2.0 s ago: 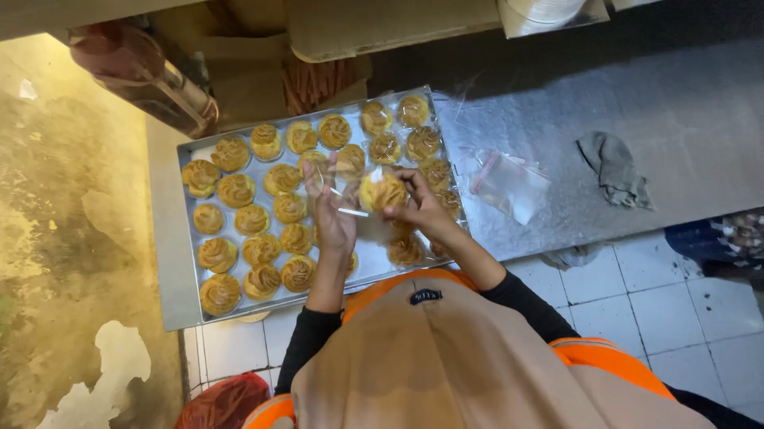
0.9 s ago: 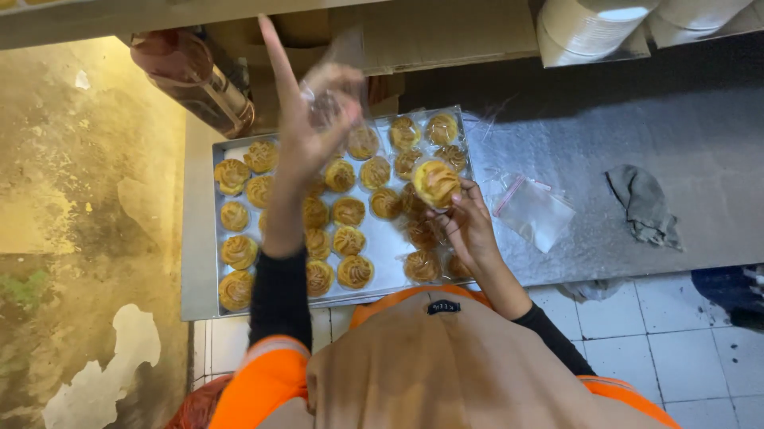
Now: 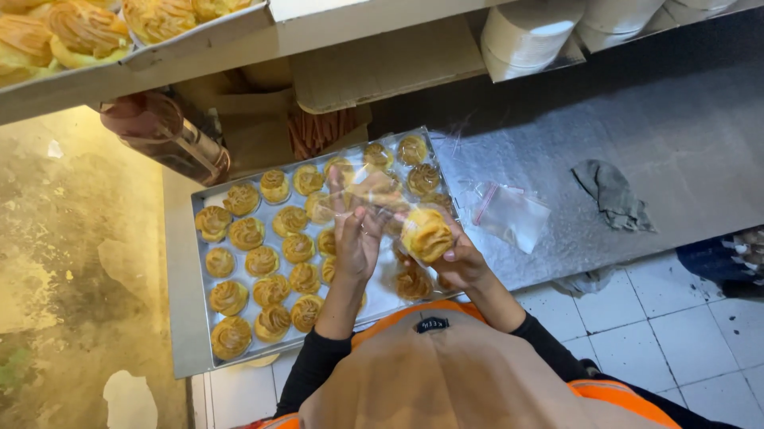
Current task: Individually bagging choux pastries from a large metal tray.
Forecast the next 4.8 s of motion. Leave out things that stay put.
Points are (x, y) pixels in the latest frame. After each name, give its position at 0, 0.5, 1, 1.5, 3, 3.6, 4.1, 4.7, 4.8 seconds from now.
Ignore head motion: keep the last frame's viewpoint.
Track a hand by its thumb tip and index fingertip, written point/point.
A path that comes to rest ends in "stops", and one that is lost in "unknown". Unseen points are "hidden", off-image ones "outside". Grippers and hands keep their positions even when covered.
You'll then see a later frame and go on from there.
golden choux pastry: (427, 234) (435, 236) (458, 275) (479, 319) (423, 266) (418, 334) (440, 310) (412, 282) (419, 281)
clear plastic bag: (376, 200) (385, 200) (424, 228) (451, 276) (425, 266) (420, 333) (440, 310) (413, 280) (418, 280)
left hand: (364, 206)/(332, 167) (367, 208)/(341, 177) (407, 238)/(406, 205) (429, 281)/(427, 228) (449, 284)/(440, 260) (436, 317)/(434, 279) (429, 321)/(423, 314) (308, 271)/(305, 263) (356, 279)/(354, 258)
right hand: (446, 258)/(428, 204) (449, 260)/(443, 214) (466, 302)/(472, 251) (488, 351)/(497, 297) (457, 319)/(453, 284) (428, 322)/(431, 326) (431, 314)/(433, 309) (439, 286)/(441, 282) (437, 282)/(440, 277)

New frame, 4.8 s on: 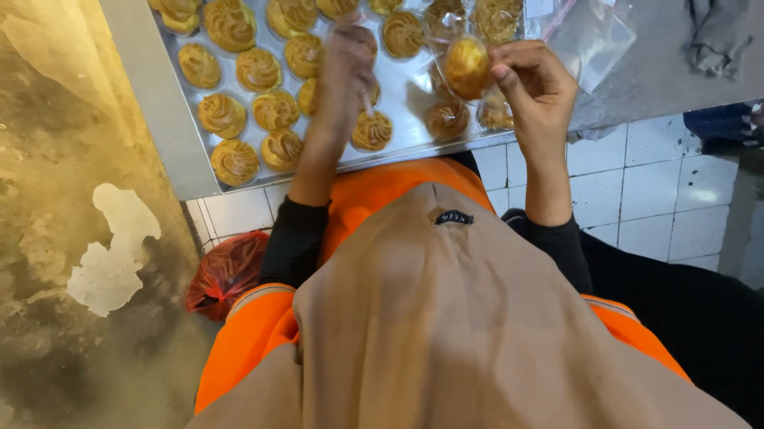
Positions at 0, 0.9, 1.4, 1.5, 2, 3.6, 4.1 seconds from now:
golden choux pastry: (467, 67) (418, 80) (413, 110) (417, 114) (414, 127) (409, 93) (409, 93)
clear plastic bag: (466, 64) (418, 82) (414, 109) (418, 114) (416, 127) (409, 93) (409, 93)
left hand: (363, 54)/(363, 18) (398, 61)/(388, 66) (409, 75)/(413, 77) (422, 105)/(418, 78) (415, 139)/(410, 112) (352, 24)/(344, 4) (437, 5)/outside
right hand: (495, 71)/(499, 64) (427, 95)/(433, 73) (441, 122)/(438, 110) (439, 132)/(443, 113) (433, 125)/(438, 112) outside outside

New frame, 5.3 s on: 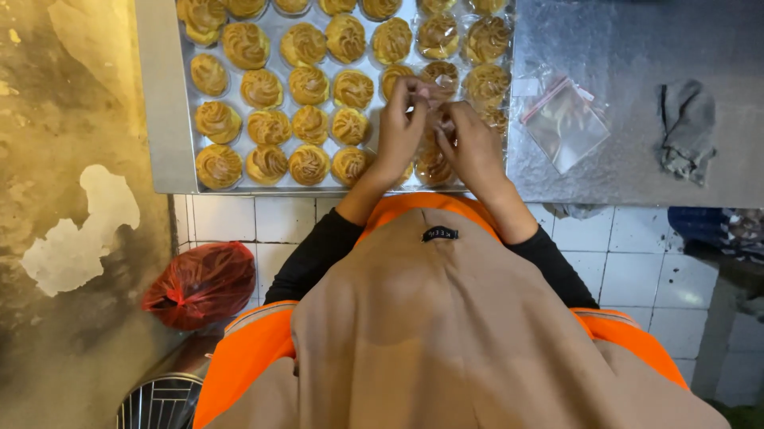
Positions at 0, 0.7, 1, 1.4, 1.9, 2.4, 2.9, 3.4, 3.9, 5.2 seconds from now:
golden choux pastry: (395, 81) (395, 81) (395, 81) (375, 92) (381, 89) (363, 92) (338, 68) (384, 126) (425, 86) (426, 113)
clear plastic bag: (430, 110) (333, 112) (287, 111) (305, 103) (323, 64) (326, 83) (344, 70) (395, 122) (428, 87) (428, 110)
left hand: (425, 97)/(426, 89) (301, 84)/(316, 87) (253, 103)/(257, 88) (273, 92)/(274, 73) (305, 63)/(305, 30) (309, 72)/(305, 46) (353, 86)/(364, 76) (367, 103)/(344, 48) (422, 125)/(414, 122) (405, 93)/(408, 82)
right hand: (442, 134)/(445, 106) (366, 143)/(349, 104) (377, 92)/(397, 68) (374, 111)/(389, 75) (391, 104)/(388, 62) (388, 109)/(392, 80) (377, 123)/(371, 85) (407, 113)/(401, 115) (426, 109)/(431, 104) (455, 100)/(458, 93)

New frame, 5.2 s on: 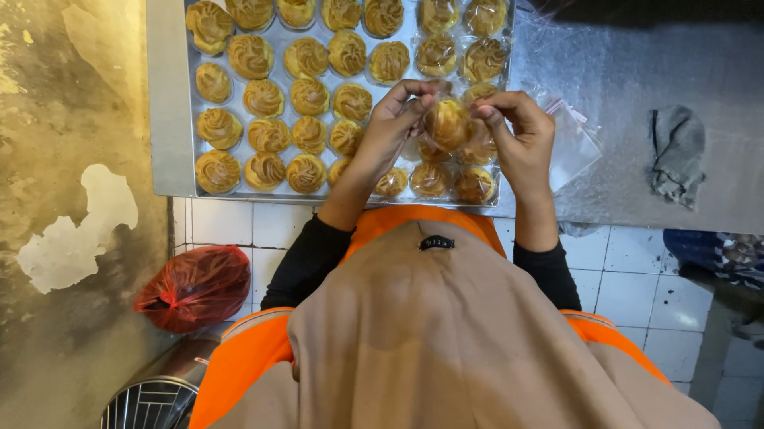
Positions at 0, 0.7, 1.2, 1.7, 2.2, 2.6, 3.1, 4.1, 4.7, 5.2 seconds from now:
golden choux pastry: (448, 123) (398, 120) (399, 109) (389, 135) (393, 146) stops
clear plastic bag: (448, 120) (398, 120) (401, 108) (391, 133) (393, 146) stops
clear plastic bag: hidden hidden hidden hidden hidden hidden (553, 133) (461, 125) (410, 111) (314, 101)
left hand: (428, 103)/(430, 93) (363, 103)/(372, 97) (323, 131)/(328, 117) (365, 106)/(376, 104) (413, 142)/(409, 107) (402, 150)/(401, 124) (405, 145)/(406, 122) (449, 114)/(470, 104) (424, 115)/(382, 70) (293, 95)/(282, 73)
right hand: (480, 111)/(482, 105) (413, 116)/(416, 113) (413, 80)/(413, 74) (394, 106)/(390, 102) (481, 71)/(480, 64) (584, 69)/(600, 56) (553, 145)/(551, 143) (468, 150)/(467, 131) (459, 133)/(454, 105) (391, 95)/(385, 88)

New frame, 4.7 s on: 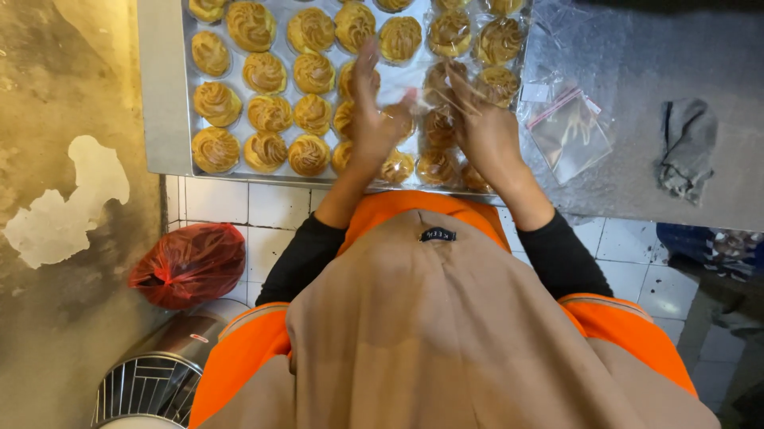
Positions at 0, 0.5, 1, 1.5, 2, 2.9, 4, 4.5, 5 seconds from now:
golden choux pastry: (400, 39) (400, 39) (388, 48) (395, 77) (390, 70) (368, 47) (454, 99) (449, 98) (459, 102)
clear plastic bag: (408, 88) (308, 73) (293, 83) (338, 66) (367, 63) (368, 48) (456, 101) (453, 97) (459, 100)
left hand: (423, 93)/(380, 41) (285, 65)/(274, 41) (270, 71)/(261, 48) (319, 52)/(337, 40) (344, 59)/(299, 9) (377, 77)/(387, 74) (457, 125)/(451, 108) (335, 48)/(323, 39) (428, 88)/(430, 78)
right hand: (459, 113)/(455, 83) (389, 70)/(383, 62) (389, 61)/(402, 42) (412, 88)/(403, 64) (415, 92)/(414, 63) (387, 122)/(393, 94) (457, 106)/(467, 103) (495, 97)/(499, 96) (499, 92)/(500, 85)

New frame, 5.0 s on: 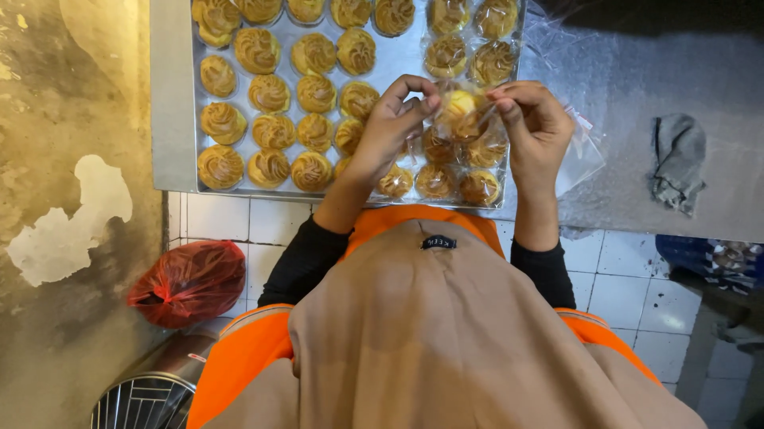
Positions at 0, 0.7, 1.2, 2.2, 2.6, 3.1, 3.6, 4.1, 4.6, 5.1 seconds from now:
golden choux pastry: (462, 114) (420, 118) (401, 90) (391, 91) (391, 91) (391, 91) (391, 91) hidden hidden hidden
clear plastic bag: (462, 112) (420, 118) (404, 90) (392, 89) (392, 89) (392, 89) (392, 89) hidden hidden hidden
clear plastic bag: hidden hidden hidden hidden hidden hidden hidden (499, 119) (503, 145) (489, 166)
left hand: (432, 101)/(433, 93) (397, 88)/(395, 103) (340, 101)/(339, 90) (418, 92)/(428, 68) (410, 108)/(417, 89) (395, 101)/(405, 88) (400, 96)/(404, 88) (463, 125)/(468, 121) (481, 138)/(470, 125) (490, 176)/(500, 175)
right hand: (500, 103)/(501, 97) (444, 120)/(446, 113) (433, 70)/(428, 57) (431, 96)/(431, 88) (560, 50)/(564, 38) unknown

